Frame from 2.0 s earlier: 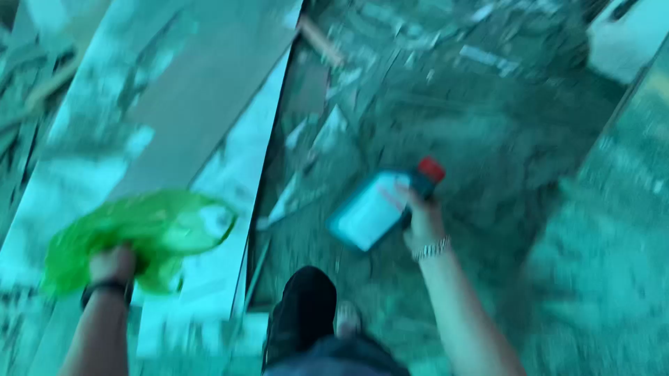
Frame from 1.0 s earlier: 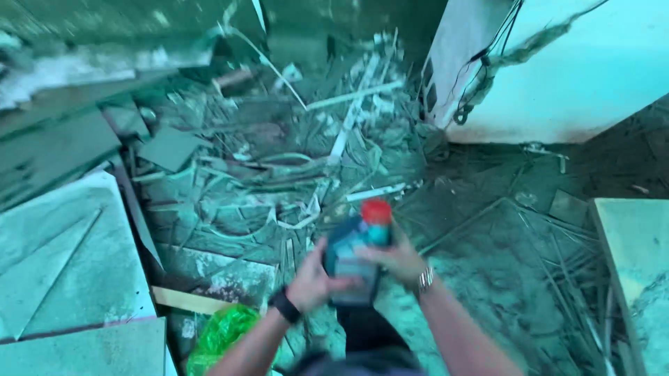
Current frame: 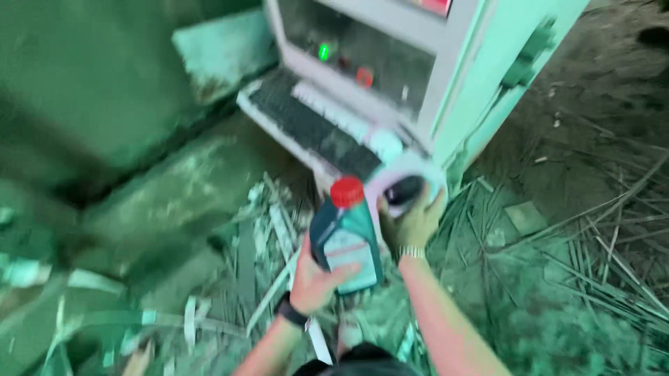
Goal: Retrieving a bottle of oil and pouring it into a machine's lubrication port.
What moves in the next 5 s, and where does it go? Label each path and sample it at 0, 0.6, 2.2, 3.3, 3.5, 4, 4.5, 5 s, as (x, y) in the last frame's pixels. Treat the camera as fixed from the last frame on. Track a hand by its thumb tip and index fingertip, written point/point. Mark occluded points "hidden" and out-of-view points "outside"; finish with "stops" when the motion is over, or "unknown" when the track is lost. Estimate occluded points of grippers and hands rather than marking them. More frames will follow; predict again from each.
teal oil bottle: (346, 242) (307, 185) (284, 193) (547, 209) (606, 213) outside outside outside
red bottle cap: (347, 192) (326, 149) (314, 162) (574, 169) (631, 171) outside outside outside
left hand: (357, 263)/(332, 220) (302, 204)/(311, 169) (272, 207)/(295, 178) unknown
right hand: (382, 195)/(427, 177) (396, 191)/(421, 178) (401, 193)/(421, 186) (567, 294)/(593, 292) outside outside outside outside

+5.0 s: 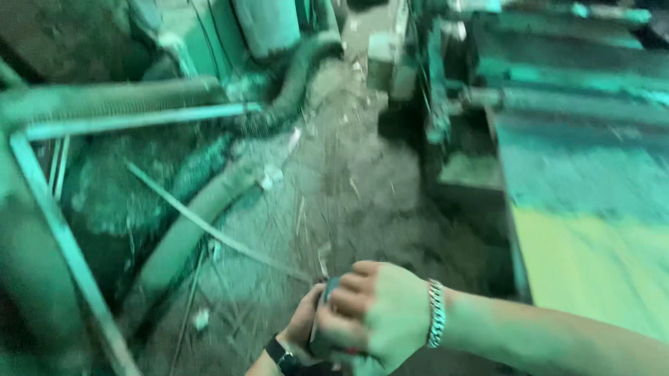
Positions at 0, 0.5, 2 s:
teal oil bottle: (325, 313) (304, 48) outside
red bottle cap: (352, 270) (313, 0) outside
left hand: (316, 278)/(336, 275) (303, 70)/(307, 73) outside
right hand: (330, 351)/(332, 315) outside outside

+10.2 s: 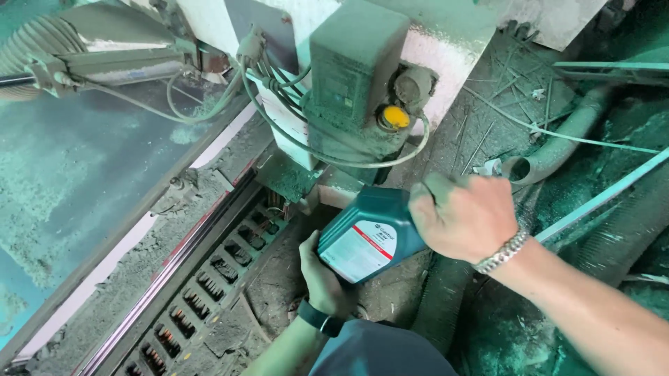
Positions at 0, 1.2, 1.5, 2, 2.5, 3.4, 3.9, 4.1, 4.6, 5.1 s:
teal oil bottle: (369, 236) (349, 238) (340, 238) (327, 236) (322, 236) (369, 252) (450, 249) (453, 248) (448, 242) (407, 240)
red bottle cap: hidden (400, 214) (436, 216) (413, 218) (400, 224) (445, 238) (468, 258) (476, 264) hidden hidden
white round cap liner: hidden hidden (372, 220) (369, 216) (363, 217) (394, 232) (465, 248) (460, 249) (450, 240) (408, 236)
left hand: (314, 230)/(342, 230) (302, 215)/(335, 232) (297, 221)/(330, 236) (279, 216)/(310, 234) (282, 214)/(292, 235) (355, 221)/(375, 242) (413, 209)/(423, 206) (480, 281)/(468, 236) (481, 231)/(465, 229) (437, 234)/(420, 215)
right hand: (421, 188)/(439, 211) (414, 249)/(371, 210) (416, 205)/(413, 211) (377, 245)/(359, 203) (376, 246)/(361, 207) (412, 278)/(413, 204) (423, 284)/(469, 213) (423, 284)/(463, 215) (437, 251)/(451, 209) (394, 264)/(404, 206)

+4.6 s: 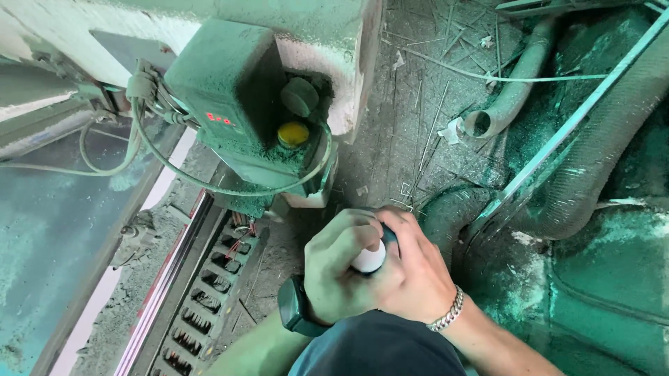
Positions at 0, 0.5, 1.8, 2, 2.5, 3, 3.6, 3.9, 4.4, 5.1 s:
teal oil bottle: (382, 249) (343, 255) outside outside outside outside outside outside outside outside
white round cap liner: (368, 257) (347, 261) (13, 311) (12, 312) (16, 306) outside outside stops
left hand: (391, 245)/(371, 249) (346, 260)/(330, 241) outside outside outside outside outside outside outside outside
right hand: (373, 259)/(378, 214) (335, 283)/(335, 220) outside outside outside outside outside outside outside outside

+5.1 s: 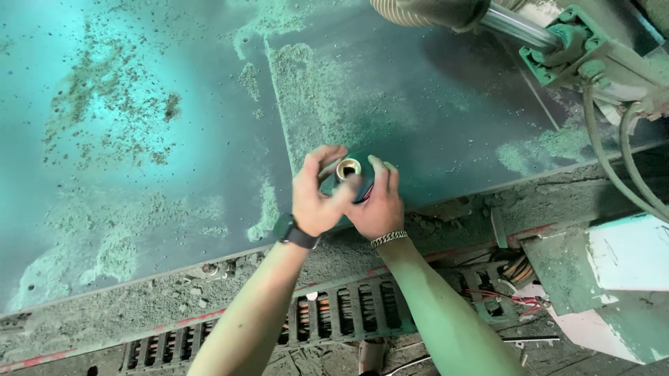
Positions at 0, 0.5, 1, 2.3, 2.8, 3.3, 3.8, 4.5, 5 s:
teal oil bottle: (355, 180) (354, 181) (359, 187) (351, 171) (355, 176) (350, 206) outside outside outside
red bottle cap: hidden hidden hidden hidden hidden (390, 190) outside hidden hidden
left hand: (353, 172)/(335, 152) (324, 154)/(325, 166) (354, 173)/(337, 176) (349, 195)/(348, 209) (296, 217)/(305, 187) (332, 222)/(326, 174) outside/(531, 340) outside outside
right hand: (345, 187)/(371, 158) (334, 196)/(370, 157) (337, 198)/(371, 157) (346, 194)/(370, 154) (334, 189)/(363, 158) (347, 196)/(358, 177) outside unknown

